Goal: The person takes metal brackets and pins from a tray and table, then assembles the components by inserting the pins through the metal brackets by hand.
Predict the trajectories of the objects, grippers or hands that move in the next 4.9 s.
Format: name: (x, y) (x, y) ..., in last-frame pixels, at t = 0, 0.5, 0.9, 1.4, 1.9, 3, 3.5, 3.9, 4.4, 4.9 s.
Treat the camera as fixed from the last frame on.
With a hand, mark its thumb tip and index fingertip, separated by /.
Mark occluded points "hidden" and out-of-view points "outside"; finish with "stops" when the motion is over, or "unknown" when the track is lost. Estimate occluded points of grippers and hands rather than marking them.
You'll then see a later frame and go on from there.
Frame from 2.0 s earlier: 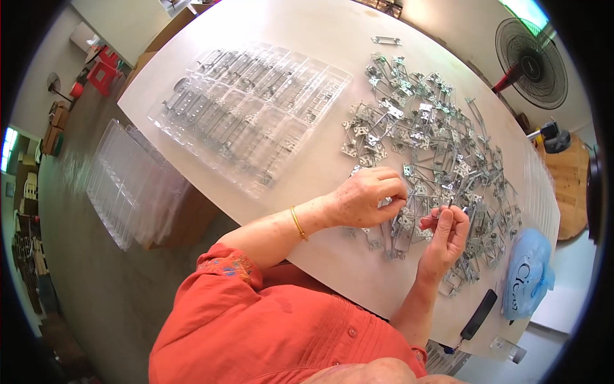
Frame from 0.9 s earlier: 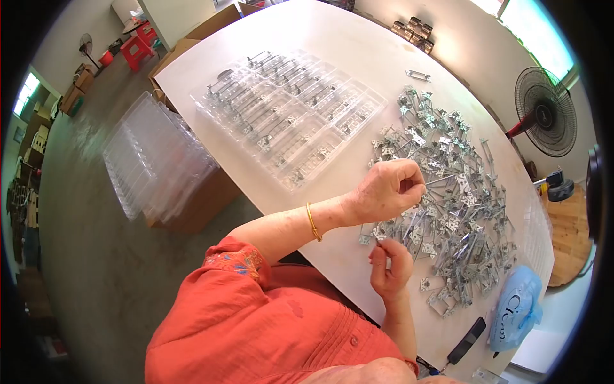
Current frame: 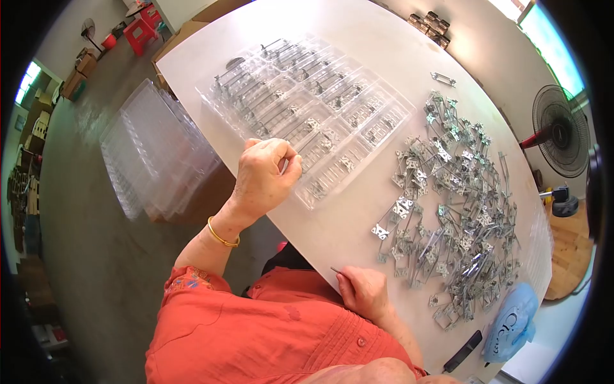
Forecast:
thin metal pin: (337, 272) (337, 270) (337, 269) (338, 269) (339, 269) hidden hidden (335, 278) (339, 282) (342, 284)
metal wire bracket with end plates: (306, 148) (310, 152) (312, 153) (314, 152) (322, 153) stops
left hand: (296, 158)/(291, 163) (302, 156)/(295, 162) (303, 158)/(297, 164) (304, 162)/(296, 166) (310, 167)/(308, 169) (374, 264)/(349, 266) (370, 259)/(350, 262) (381, 241)/(362, 250) (427, 230)/(411, 240) (450, 182)/(442, 176)
right hand: (341, 277)/(345, 274) (341, 274)/(345, 271) (341, 274)/(345, 271) (343, 274)/(346, 272) (344, 275)/(346, 272) (342, 284)/(345, 282) (347, 282)/(351, 282) (346, 285)/(357, 290) (347, 288)/(355, 290) (350, 291)/(357, 290)

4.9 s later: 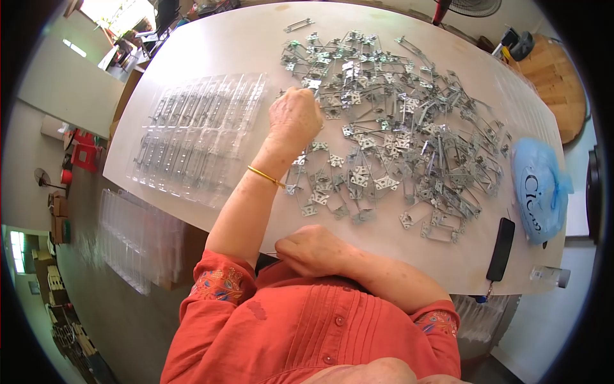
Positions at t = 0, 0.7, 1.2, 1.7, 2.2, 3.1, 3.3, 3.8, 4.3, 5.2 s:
thin metal pin: (272, 253) (273, 252) (273, 251) (320, 265) (489, 285) (494, 346) (491, 346) (494, 343) (461, 327) (413, 300)
metal wire bracket with end plates: hidden (316, 99) (343, 90) (409, 142) (480, 274) (473, 341) (470, 337) (469, 330) (470, 333) (467, 317)
left hand: (319, 103)/(310, 105) (315, 102)/(310, 105) (338, 86)/(338, 89) (402, 138)/(404, 144) (459, 283)/(472, 278) (487, 337)/(473, 335) (484, 333)/(471, 335) (486, 324)/(472, 326) (477, 332)/(471, 335) (472, 317)/(467, 320)
right hand: (286, 257)/(292, 253) (288, 256)/(293, 253) (286, 256)/(292, 250) (332, 273)/(336, 268) (492, 291)/(497, 282) (487, 352)/(487, 351) (483, 351)/(484, 352) (485, 349)/(486, 350) (427, 337)/(425, 336) (407, 303)/(407, 307)

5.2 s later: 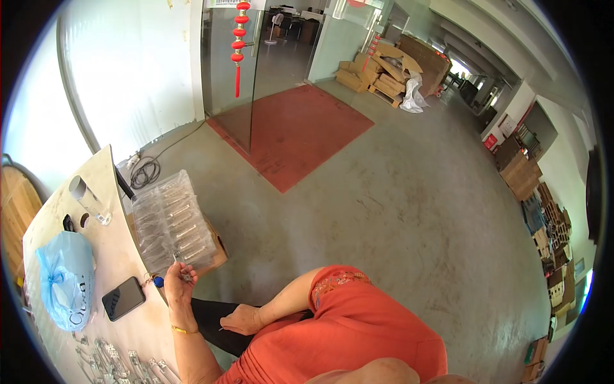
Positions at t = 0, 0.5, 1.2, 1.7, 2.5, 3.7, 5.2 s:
thin metal pin: (222, 329) (221, 334) (218, 339) (216, 342) (216, 346) (215, 345) hidden
metal wire bracket with end plates: (181, 268) (183, 269) (215, 249) (314, 315) (285, 332) (294, 340) (250, 321)
left hand: (176, 262)/(182, 264) (177, 262)/(184, 266) (210, 257)/(218, 262) (307, 341)/(313, 338) (284, 349)/(291, 346) (291, 357)/(295, 351) (259, 332)/(269, 333)
right hand: (228, 330)/(230, 325) (227, 333)/(228, 328) (218, 338)/(216, 333) (222, 340)/(222, 337) (222, 343)/(220, 340) (222, 344)/(221, 339) (221, 337)/(217, 335)

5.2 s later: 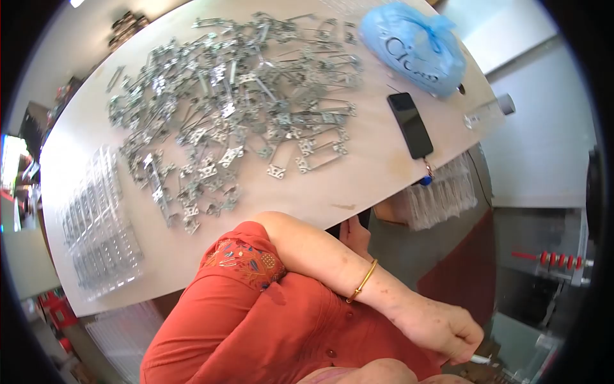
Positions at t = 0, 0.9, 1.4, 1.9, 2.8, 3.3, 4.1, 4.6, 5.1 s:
thin metal pin: hidden (250, 146) (112, 128) (122, 143) (146, 143) (149, 142) (121, 127) hidden hidden
metal wire bracket with end plates: (479, 359) (173, 154) (146, 157) (148, 165) (153, 166) (161, 165) (144, 166) (139, 193) (188, 348)
left hand: (463, 360)/(450, 361) (160, 146)/(176, 160) (134, 167)/(147, 174) (135, 172)/(149, 180) (155, 176)/(167, 181) (164, 177)/(175, 187) (132, 177)/(147, 188) (128, 194)/(142, 199) (184, 354)/(199, 354)
right hand: (345, 220)/(347, 216) (260, 154)/(255, 141) (123, 128)/(112, 123) (136, 140)/(124, 137) (158, 148)/(143, 135) (149, 140)/(157, 136) (128, 125)/(130, 123) (126, 247)/(124, 248) (232, 319)/(229, 313)

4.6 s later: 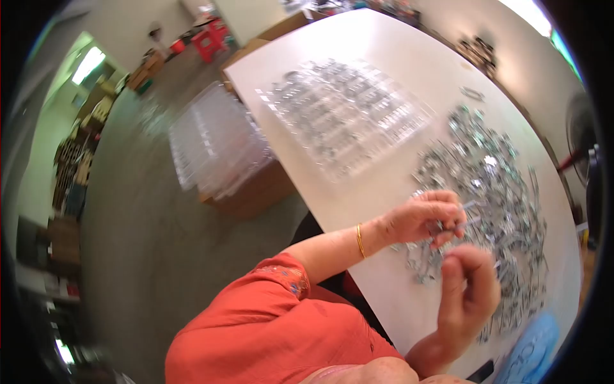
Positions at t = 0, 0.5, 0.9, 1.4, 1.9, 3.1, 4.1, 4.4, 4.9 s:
metal wire bracket with end plates: (454, 220) (272, 256) (285, 261) (292, 257) (299, 258) (293, 258) (293, 245) (291, 242) (282, 240)
left hand: (452, 207)/(446, 221) (263, 250)/(263, 262) (279, 257)/(280, 266) (286, 254)/(287, 260) (292, 254)/(293, 259) (287, 255)/(287, 260) (284, 243)/(286, 253) (283, 239)/(285, 248) (268, 237)/(272, 248)
right hand: (449, 257)/(451, 257) (305, 288)/(310, 285) (323, 290)/(317, 273) (327, 281)/(327, 278) (318, 277)/(319, 275) (314, 280)/(316, 276) (303, 279)/(301, 273) (311, 273)/(305, 267) (320, 259)/(315, 252)

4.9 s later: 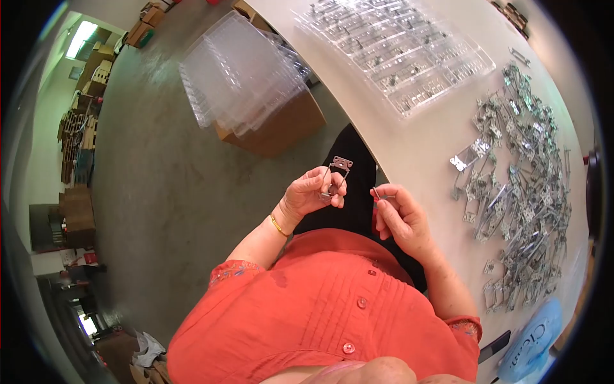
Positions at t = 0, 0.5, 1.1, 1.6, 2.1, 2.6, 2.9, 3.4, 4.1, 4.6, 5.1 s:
thin metal pin: (377, 194) (376, 196) (376, 194) (373, 195) (374, 202) (379, 227) (388, 203) (382, 199) (387, 204) (418, 244) hidden
metal wire bracket with end plates: (334, 179) (353, 195) (355, 194) (356, 202) (358, 211) (359, 226) (355, 209) (358, 203) (368, 209) (400, 197) hidden
left hand: (317, 175)/(321, 188) (336, 191)/(337, 204) (339, 198)/(340, 208) (343, 209)/(339, 215) (344, 217)/(340, 222) (346, 225)/(340, 229) (337, 202)/(337, 216) (344, 199)/(347, 210) (359, 224)/(353, 222) (389, 204)/(393, 214) (543, 256)/(537, 261)
right hand: (384, 204)/(377, 195) (383, 205)/(377, 199) (384, 203)/(379, 190) (381, 205)/(373, 191) (381, 208)/(367, 201) (379, 208)/(378, 217) (397, 189)/(392, 197) (389, 207)/(392, 203) (390, 212)/(386, 221) (430, 260)/(426, 260) (551, 299)/(556, 292)

